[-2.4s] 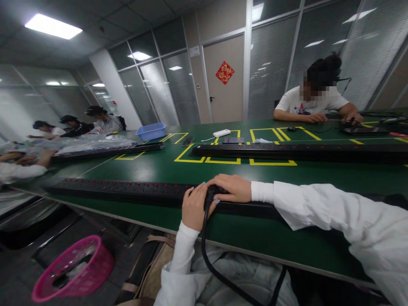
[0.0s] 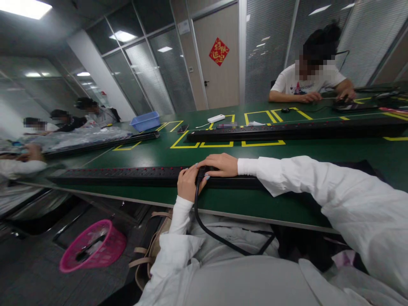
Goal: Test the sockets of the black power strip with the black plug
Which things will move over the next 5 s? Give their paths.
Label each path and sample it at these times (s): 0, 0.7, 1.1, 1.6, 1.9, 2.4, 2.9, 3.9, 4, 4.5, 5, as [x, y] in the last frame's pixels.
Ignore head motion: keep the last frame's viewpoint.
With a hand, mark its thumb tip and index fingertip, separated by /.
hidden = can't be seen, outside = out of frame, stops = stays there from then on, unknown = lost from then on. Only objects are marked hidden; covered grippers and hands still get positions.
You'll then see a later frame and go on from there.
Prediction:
black plug with cord: [202, 172] [204, 171] [206, 171] [210, 166] [216, 163] [213, 168] [216, 169] [211, 168] [210, 167] [211, 172] [194, 176]
long black power strip: [173, 176] [173, 176] [173, 176] [173, 176] [173, 176] [173, 176] [173, 176] [173, 176] [173, 176] [178, 174] [161, 175]
left hand: [206, 175]/[201, 168] [208, 177]/[203, 167] [210, 176]/[206, 166] [210, 174]/[206, 162] [216, 179]/[211, 165] [218, 178]/[212, 163] [222, 176]/[216, 165] [204, 176]/[204, 164] [185, 170]/[187, 160] [155, 164]/[160, 165] [137, 168]/[145, 165]
right hand: [207, 174]/[197, 166] [209, 175]/[200, 166] [210, 175]/[202, 167] [213, 169]/[204, 161] [219, 166]/[211, 159] [218, 172]/[210, 163] [219, 173]/[210, 165] [214, 171]/[206, 163] [214, 171]/[206, 163] [214, 179]/[202, 163] [198, 181]/[184, 167]

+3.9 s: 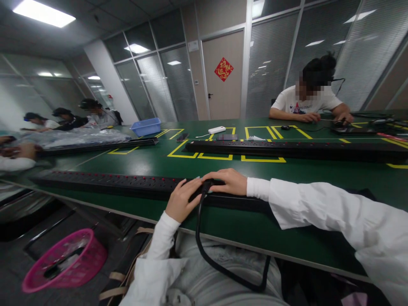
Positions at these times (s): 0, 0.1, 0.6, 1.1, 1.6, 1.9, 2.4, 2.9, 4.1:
black plug with cord: [207, 185] [207, 185] [208, 190] [188, 193] [180, 180] [175, 181] [184, 182] stops
long black power strip: [172, 188] [172, 188] [164, 187] [146, 188] [143, 181] [152, 182] stops
left hand: [199, 193]/[201, 180] [179, 185]/[182, 173] [148, 176]/[153, 176] [127, 177]/[137, 175] [131, 172]/[140, 171] [162, 183]/[165, 169] [195, 191]/[188, 173] [194, 189]/[187, 174] [193, 188]/[186, 174]
right hand: [211, 189]/[203, 180] [210, 190]/[202, 180] [210, 199]/[198, 179] [192, 199]/[178, 182] [181, 188]/[176, 175] [180, 189]/[171, 175] [183, 183]/[176, 179] stops

